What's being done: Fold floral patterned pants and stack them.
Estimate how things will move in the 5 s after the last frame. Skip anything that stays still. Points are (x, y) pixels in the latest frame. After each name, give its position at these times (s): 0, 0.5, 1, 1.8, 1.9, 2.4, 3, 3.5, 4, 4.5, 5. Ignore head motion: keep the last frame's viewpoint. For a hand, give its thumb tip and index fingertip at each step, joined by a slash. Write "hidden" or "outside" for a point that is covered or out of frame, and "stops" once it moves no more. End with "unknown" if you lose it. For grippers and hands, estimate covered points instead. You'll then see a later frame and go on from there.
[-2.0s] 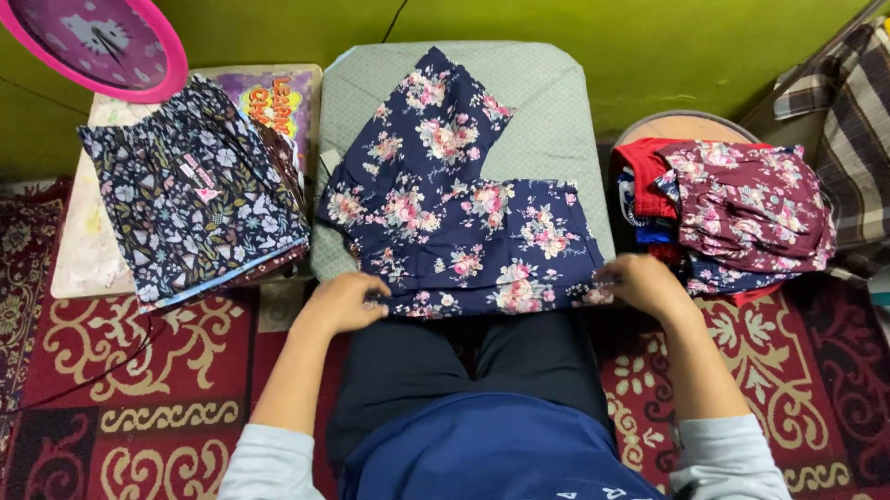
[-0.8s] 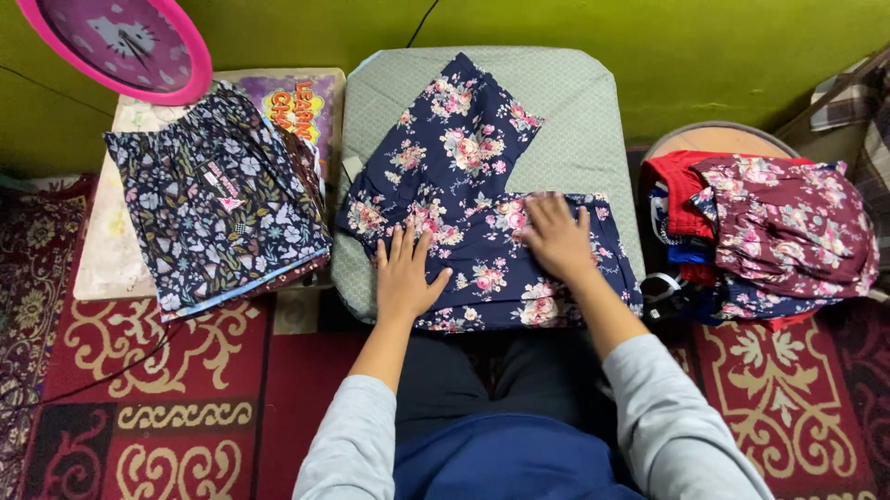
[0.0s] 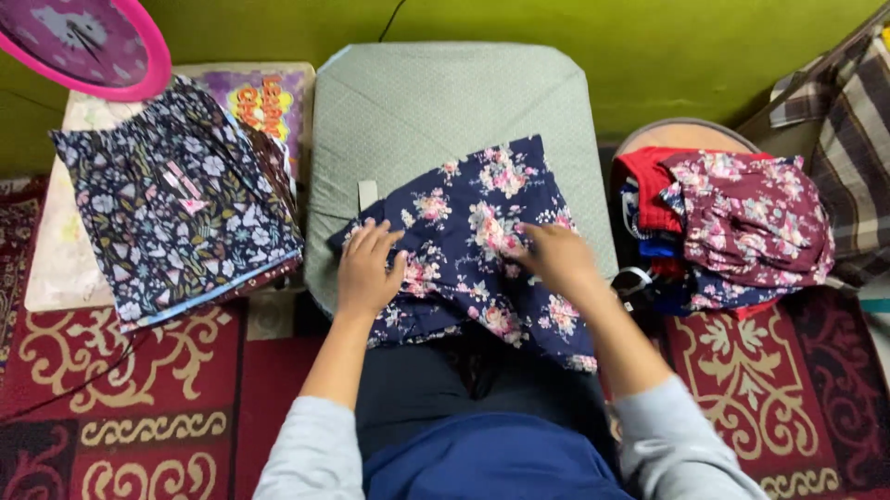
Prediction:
navy pants with pink floral print: (466, 257) (465, 250) (467, 243) (483, 287) (491, 296) (495, 245) (463, 190) (466, 239) (467, 241) (466, 229) (465, 229)
left hand: (407, 255)/(398, 233) (410, 253)/(385, 215) (413, 251)/(390, 215) (387, 269)/(384, 231) (383, 291)/(388, 264) (369, 200)/(375, 192) (385, 262)/(393, 247) (396, 325)/(395, 306) (432, 283)/(410, 241) stops
right hand: (510, 260)/(521, 237) (510, 225)/(529, 183) (460, 202)/(464, 165) (571, 316)/(578, 294) (555, 363)/(563, 328) (609, 183)/(606, 174) (593, 243)/(587, 243) (592, 313)/(587, 298) (476, 310)/(488, 259) (456, 288)/(472, 237) (529, 229)/(535, 222)

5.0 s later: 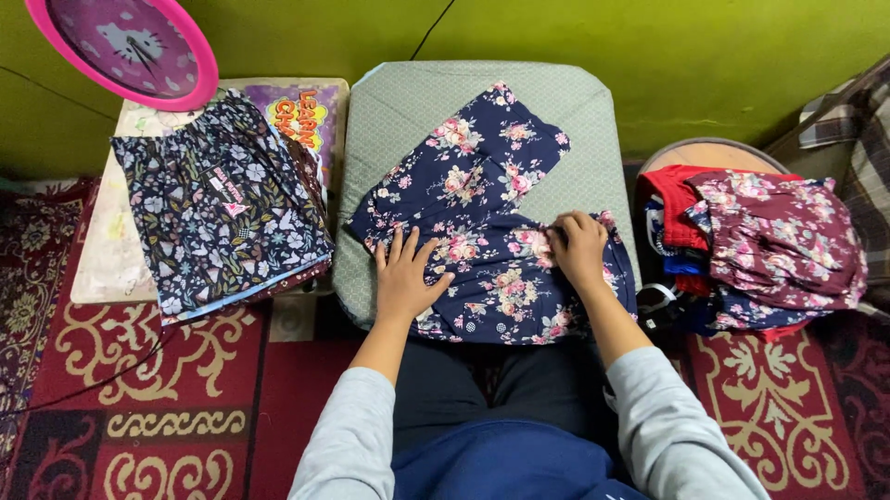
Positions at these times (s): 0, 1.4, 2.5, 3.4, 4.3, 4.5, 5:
navy pants with pink floral print: (484, 233) (495, 256) (485, 254) (498, 263) (494, 280) (497, 279) (480, 271)
left hand: (451, 278)/(435, 243) (446, 266)/(421, 219) (434, 289)/(425, 269) (418, 273)/(410, 264) (390, 284)/(393, 277) (386, 283)/(387, 277) (381, 305)/(378, 295)
right hand: (546, 236)/(553, 229) (458, 245)/(460, 202) (625, 318)/(625, 310) (594, 273)/(597, 261) (641, 387)/(641, 376) (628, 356)/(625, 339) (570, 244)/(565, 241)

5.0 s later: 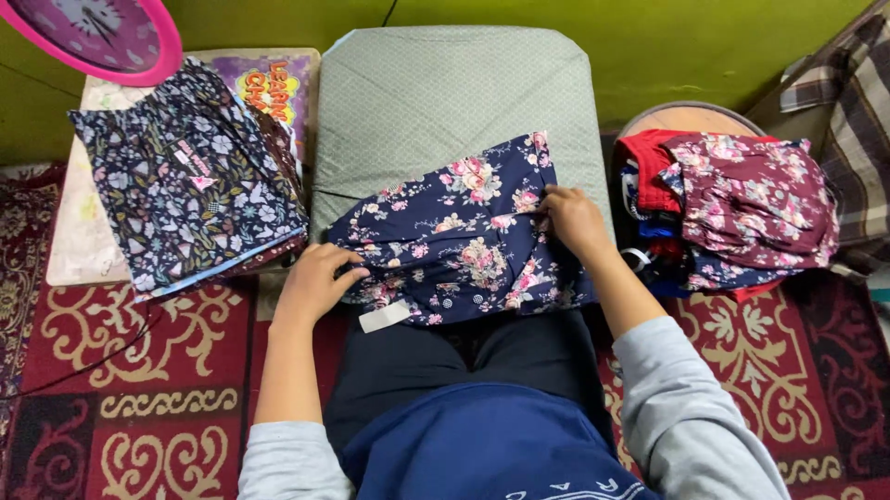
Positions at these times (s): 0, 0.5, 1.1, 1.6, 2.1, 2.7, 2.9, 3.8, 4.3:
navy pants with pink floral print: (462, 239) (479, 242) (469, 162) (479, 212) (476, 213) (475, 221) stops
left hand: (362, 274)/(359, 265) (354, 281)/(347, 270) (307, 144)/(308, 119) (365, 276)/(371, 262) (378, 274)/(378, 262) (447, 261)/(424, 210) (446, 261)/(425, 207) (446, 259)/(423, 207) (431, 244)/(419, 209)
right hand: (551, 210)/(546, 207) (603, 195)/(597, 194) (635, 113)/(629, 107) (597, 248)/(597, 250) (579, 253)/(584, 245) (540, 226)/(564, 192) (456, 237)/(475, 191) (541, 267)/(550, 221) (580, 271)/(582, 266)

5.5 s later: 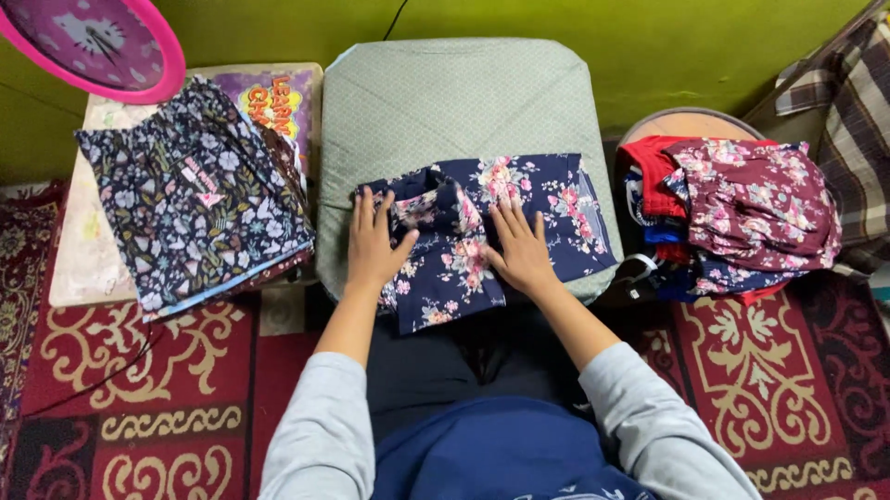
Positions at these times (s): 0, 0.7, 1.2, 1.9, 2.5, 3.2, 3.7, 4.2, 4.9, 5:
navy pants with pink floral print: (480, 233) (483, 231) (483, 232) (487, 223) (486, 226) (487, 228) (481, 233) (481, 242) (481, 121) (481, 182)
left hand: (415, 236)/(389, 198) (419, 240)/(395, 206) (419, 242)/(397, 207) (431, 234)/(414, 234) (462, 263)/(448, 220) (461, 264)/(437, 215) (460, 259)/(438, 213) (404, 215)/(391, 162) (350, 168)/(372, 156) (371, 225)/(385, 217)
right hand: (479, 250)/(493, 208) (488, 202)/(504, 164) (470, 255)/(490, 208) (469, 296)/(456, 281) (610, 258)/(635, 249) (523, 232)/(552, 199) (544, 173)/(546, 152) (590, 216)/(578, 213) (621, 156)/(622, 162) (597, 216)/(600, 219)

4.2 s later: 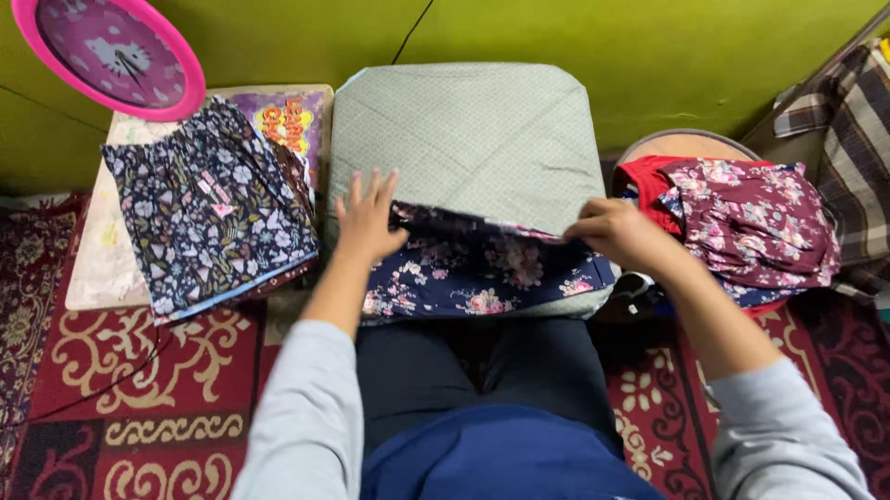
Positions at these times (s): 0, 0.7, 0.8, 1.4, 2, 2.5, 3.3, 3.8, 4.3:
navy pants with pink floral print: (480, 261) (480, 146) (480, 203) (482, 242) (482, 238) (482, 239) (479, 236) (478, 233) (482, 244)
left hand: (405, 234)/(393, 183) (353, 190)/(374, 178) (373, 243)/(387, 236) (440, 278)/(419, 237) (442, 284)/(418, 243) (443, 282)/(419, 242) (434, 281)/(418, 255) (428, 294)/(372, 237) (437, 283)/(416, 255)
right hand: (585, 238)/(574, 235) (616, 180)/(617, 186) (593, 237)/(596, 240) (459, 281)/(473, 239) (453, 262)/(469, 214) (502, 245)/(518, 199) (595, 287)/(594, 280) (466, 233)/(459, 230) (479, 263)/(495, 219)

